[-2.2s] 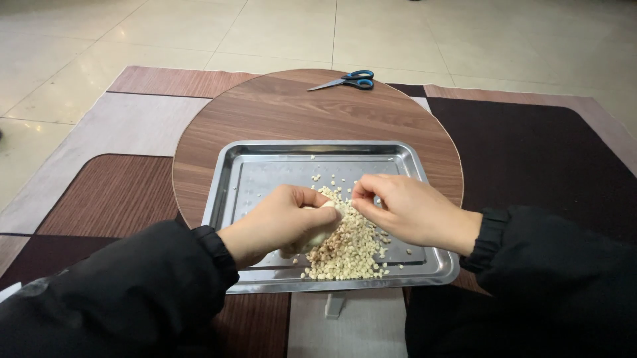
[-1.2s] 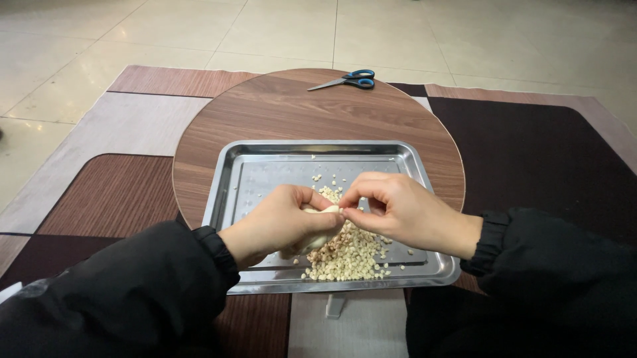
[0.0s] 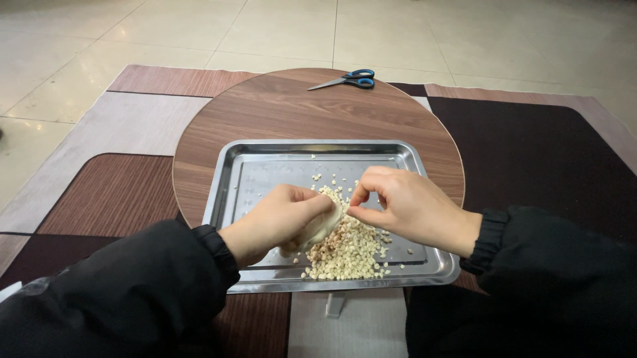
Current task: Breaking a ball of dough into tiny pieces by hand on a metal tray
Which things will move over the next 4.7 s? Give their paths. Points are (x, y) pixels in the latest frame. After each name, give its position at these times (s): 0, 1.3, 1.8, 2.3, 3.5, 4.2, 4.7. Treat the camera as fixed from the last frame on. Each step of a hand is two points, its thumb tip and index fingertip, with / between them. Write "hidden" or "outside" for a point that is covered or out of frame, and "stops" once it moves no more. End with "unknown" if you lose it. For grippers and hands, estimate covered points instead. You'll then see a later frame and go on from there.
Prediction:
left hand: (331, 204)/(332, 225) (334, 210)/(338, 221) (332, 208)/(334, 222) (331, 209)/(333, 224) (332, 211)/(335, 221) (337, 217)/(338, 227) (330, 207)/(334, 220)

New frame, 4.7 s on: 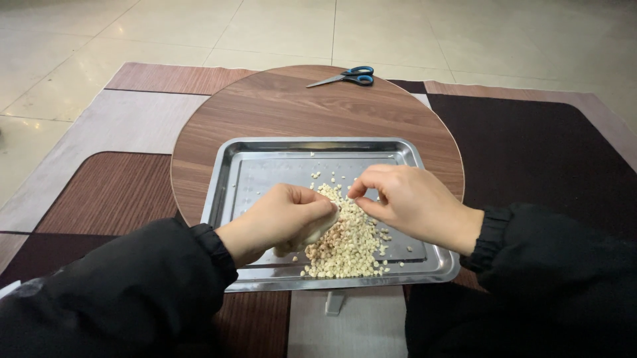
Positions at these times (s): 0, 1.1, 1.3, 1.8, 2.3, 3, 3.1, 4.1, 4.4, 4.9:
left hand: (329, 206)/(334, 219) (333, 206)/(327, 233) (332, 209)/(331, 229) (330, 206)/(330, 229) (327, 205)/(327, 228) (338, 214)/(335, 228) (339, 214)/(335, 228) (335, 207)/(328, 227) (332, 209)/(327, 227) (335, 206)/(335, 225)
right hand: (363, 202)/(363, 201) (346, 210)/(338, 208) (346, 212)/(345, 213) (356, 207)/(362, 205) (354, 203)/(353, 206) (349, 212)/(353, 213) (348, 211)/(352, 213) (352, 195)/(355, 207) (344, 213)/(338, 209) (348, 205)/(354, 208)

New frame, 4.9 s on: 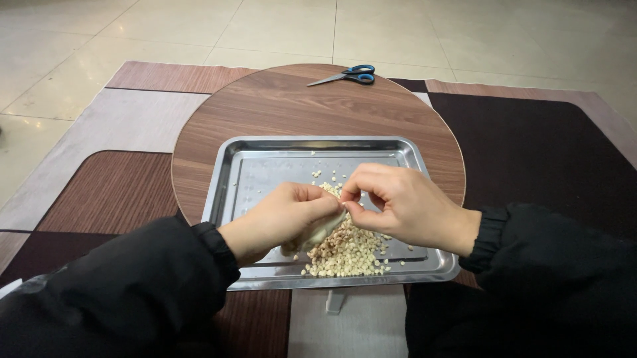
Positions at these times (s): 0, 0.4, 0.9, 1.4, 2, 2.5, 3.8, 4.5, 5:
pale ball of dough: (318, 229) (316, 226) (316, 226) (318, 228) (317, 229) (317, 226) outside hidden hidden
left hand: (337, 204)/(336, 224) (327, 203)/(328, 226) (333, 201)/(325, 221) (335, 203)/(334, 221) (334, 206)/(336, 222) (334, 201)/(335, 218) (298, 335)/outside outside outside
right hand: (350, 203)/(356, 207) (360, 185)/(376, 195) (357, 193)/(354, 190) (347, 205)/(345, 209) (365, 188)/(374, 195) (357, 195)/(355, 196) (360, 334)/(373, 334) outside outside

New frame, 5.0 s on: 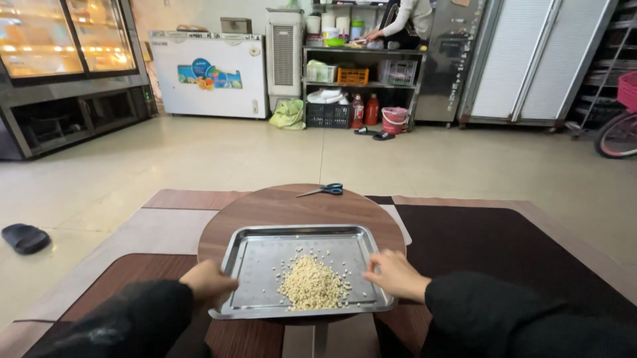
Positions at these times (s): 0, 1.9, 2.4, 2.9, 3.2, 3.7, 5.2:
rectangular metal tray: (304, 268) outside outside stops
left hand: (235, 285)/(227, 290) outside outside outside/(407, 356) outside/(392, 357) outside outside

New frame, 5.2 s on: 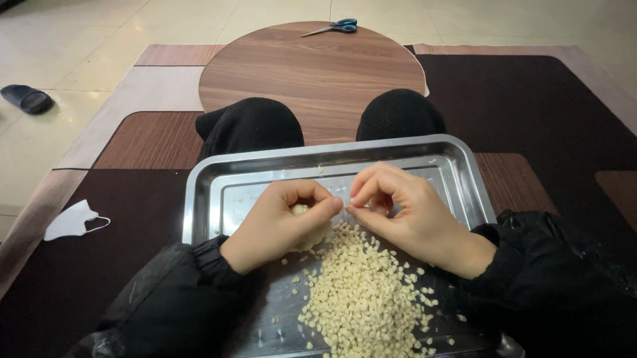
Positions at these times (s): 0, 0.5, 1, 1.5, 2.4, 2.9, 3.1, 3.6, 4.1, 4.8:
pale ball of dough: (310, 227) (315, 227) (314, 228) (315, 230) (315, 231) (312, 232) stops
left hand: (331, 204)/(334, 217) (327, 171)/(343, 200) (337, 217)/(341, 223) (318, 204)/(336, 203) (335, 223)/(339, 227) (329, 214)/(337, 220) (332, 215)/(339, 219) (337, 217)/(341, 224) (338, 226)/(339, 233) (326, 210)/(342, 210)
right hand: (354, 204)/(353, 206) (349, 216)/(339, 205) (355, 209)/(353, 214) (362, 195)/(360, 200) (350, 216)/(353, 220) (358, 213)/(360, 215) (350, 221)/(359, 226) (348, 223)/(342, 219) (357, 216)/(352, 220) (348, 218)/(340, 204)

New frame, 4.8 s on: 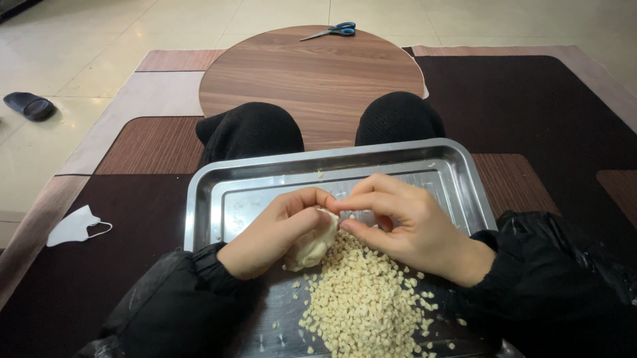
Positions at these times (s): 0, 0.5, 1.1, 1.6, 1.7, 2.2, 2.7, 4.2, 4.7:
left hand: (323, 215)/(339, 215) (336, 226)/(338, 235) (316, 207)/(329, 215) (314, 215)/(330, 215) (316, 217)/(331, 217) (334, 236)/(338, 240) (319, 217)/(330, 217) (321, 204)/(331, 209) (324, 213)/(336, 198)
right hand: (344, 223)/(337, 209) (348, 221)/(352, 224) (356, 213)/(348, 215) (351, 228)/(355, 227) (349, 224)/(350, 220) (344, 229)/(341, 230) (354, 212)/(365, 223) (357, 213)/(355, 216) (346, 215)/(341, 206)

